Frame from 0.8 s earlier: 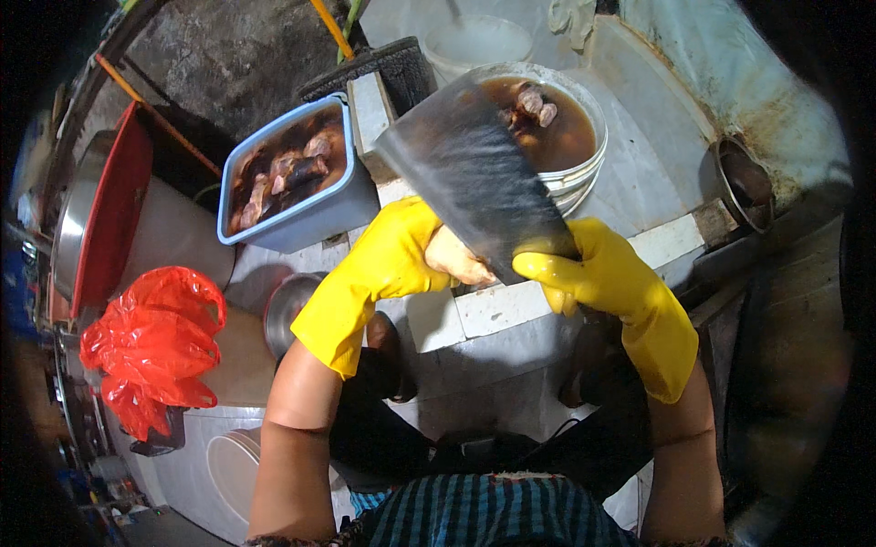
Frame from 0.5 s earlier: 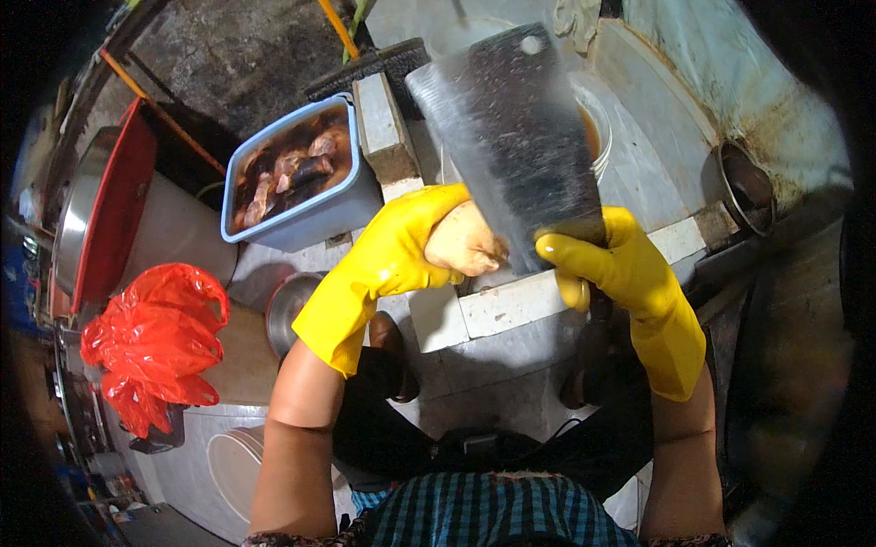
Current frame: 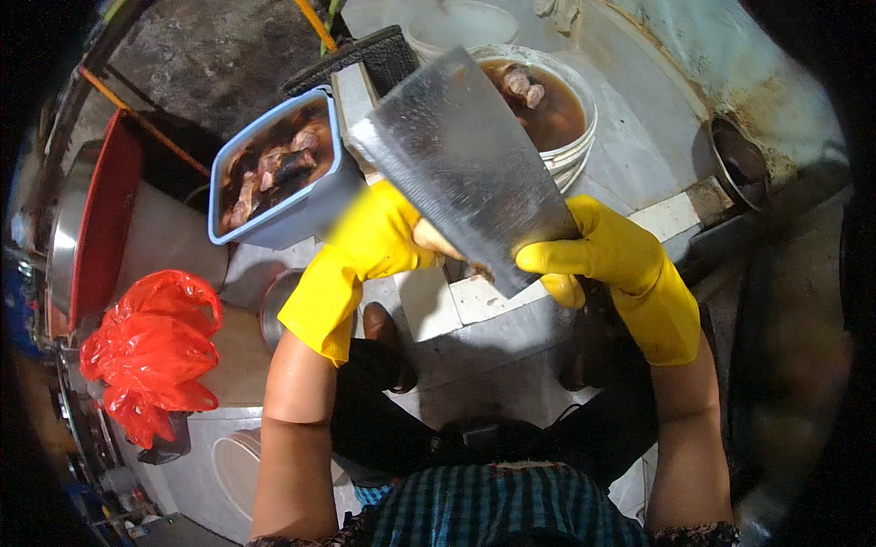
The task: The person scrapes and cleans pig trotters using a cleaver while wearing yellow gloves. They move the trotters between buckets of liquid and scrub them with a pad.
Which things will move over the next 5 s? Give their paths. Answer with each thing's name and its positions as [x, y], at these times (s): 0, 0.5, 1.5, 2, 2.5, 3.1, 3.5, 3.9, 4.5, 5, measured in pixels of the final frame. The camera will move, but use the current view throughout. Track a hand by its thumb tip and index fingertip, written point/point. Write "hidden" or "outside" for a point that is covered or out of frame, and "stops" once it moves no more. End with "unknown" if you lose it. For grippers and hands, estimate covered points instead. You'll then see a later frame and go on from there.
steel cleaver: [465, 175] [478, 91] [547, 75] [522, 127] [518, 123] [518, 133] [573, 79] [488, 136] [493, 102] [496, 78]
pale pig trotter: [438, 241] [270, 143] [426, 125] [475, 133] [491, 150] [492, 147] [455, 143] [454, 187] [468, 172] [470, 205]
left hand: [438, 255]/[456, 192] [273, 124]/[265, 93] [432, 183]/[375, 106] [438, 185]/[433, 107] [444, 177]/[459, 125] [442, 174]/[456, 121] [448, 192]/[425, 117] [453, 239]/[451, 155] [469, 234]/[464, 161] [450, 260]/[479, 205]
right hand: [523, 255]/[525, 264] [523, 123]/[534, 109] [543, 131]/[534, 139] [516, 163]/[511, 170] [521, 175]/[517, 183] [520, 174]/[513, 184] [567, 143]/[558, 149] [549, 193]/[553, 179] [544, 169]/[540, 156] [560, 159]/[566, 154]

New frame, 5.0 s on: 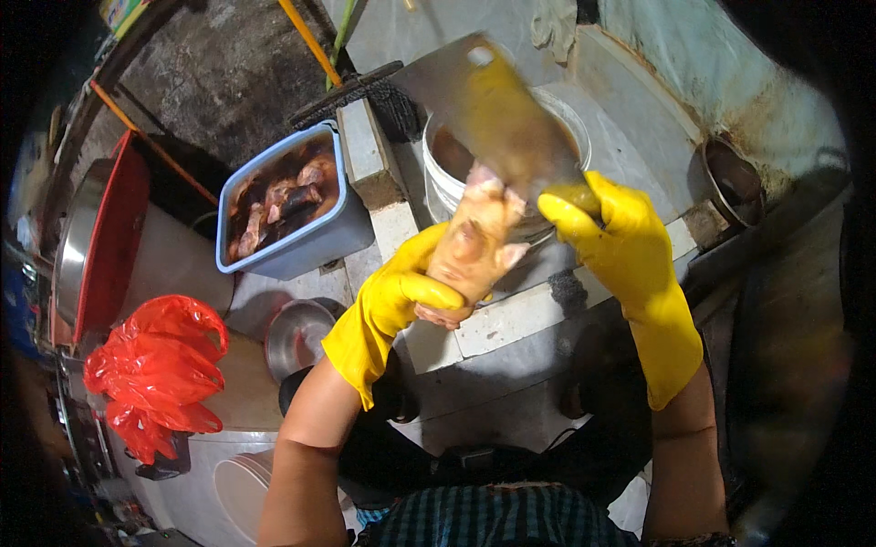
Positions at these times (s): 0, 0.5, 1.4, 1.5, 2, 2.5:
steel cleaver: [495, 126] [491, 137] [477, 174] [480, 175] [463, 158] [464, 148]
pale pig trotter: [472, 246] [468, 252] [455, 263] [451, 261] [449, 240] [449, 232]
left hand: [453, 299]/[480, 246] [441, 278]/[483, 231] [478, 294]/[476, 217] [481, 292]/[479, 215] [479, 279]/[460, 188] [489, 271]/[462, 189]
right hand: [556, 204]/[562, 198] [551, 229]/[561, 217] [512, 256]/[517, 281] [517, 254]/[517, 277] [513, 260]/[518, 247] [507, 254]/[506, 250]

